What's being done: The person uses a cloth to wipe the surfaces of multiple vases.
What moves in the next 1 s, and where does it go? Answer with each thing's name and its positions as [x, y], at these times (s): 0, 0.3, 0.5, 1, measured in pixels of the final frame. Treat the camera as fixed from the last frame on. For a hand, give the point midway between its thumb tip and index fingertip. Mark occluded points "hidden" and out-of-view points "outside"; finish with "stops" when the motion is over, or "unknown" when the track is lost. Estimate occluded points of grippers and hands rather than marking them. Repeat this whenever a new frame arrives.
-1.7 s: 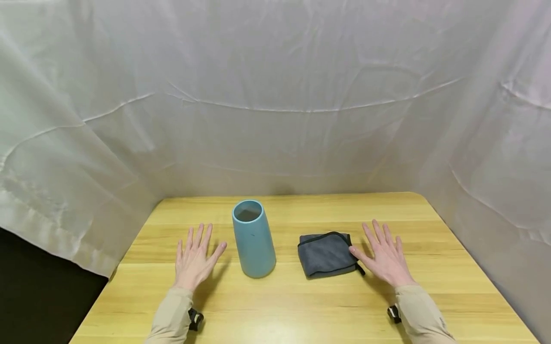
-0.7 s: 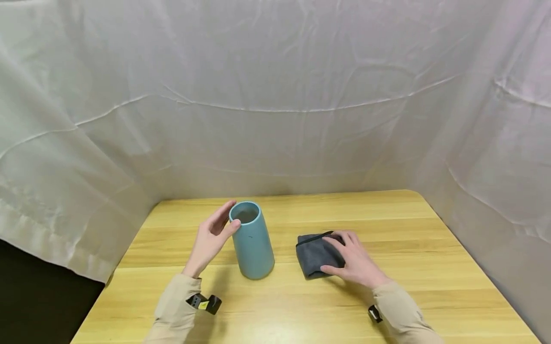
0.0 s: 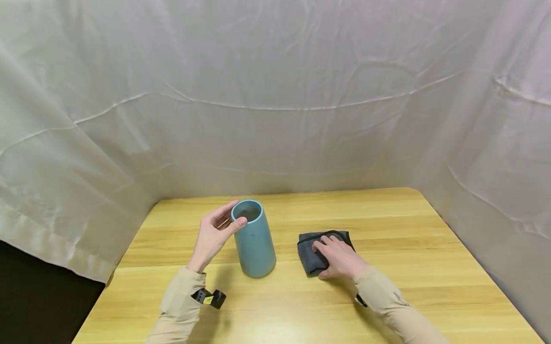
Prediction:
right hand: [318, 265] [321, 261] [323, 257] [321, 247]

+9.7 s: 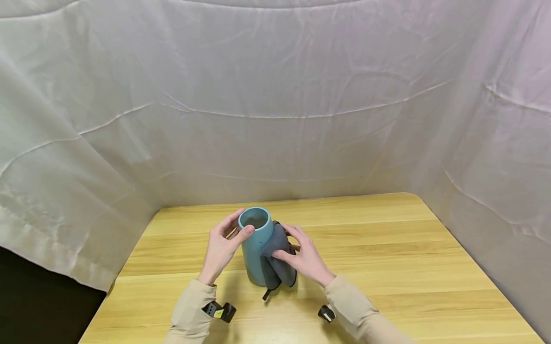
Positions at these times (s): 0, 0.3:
dark gray cloth: [278, 256] [275, 246]
right hand: [276, 237] [273, 226]

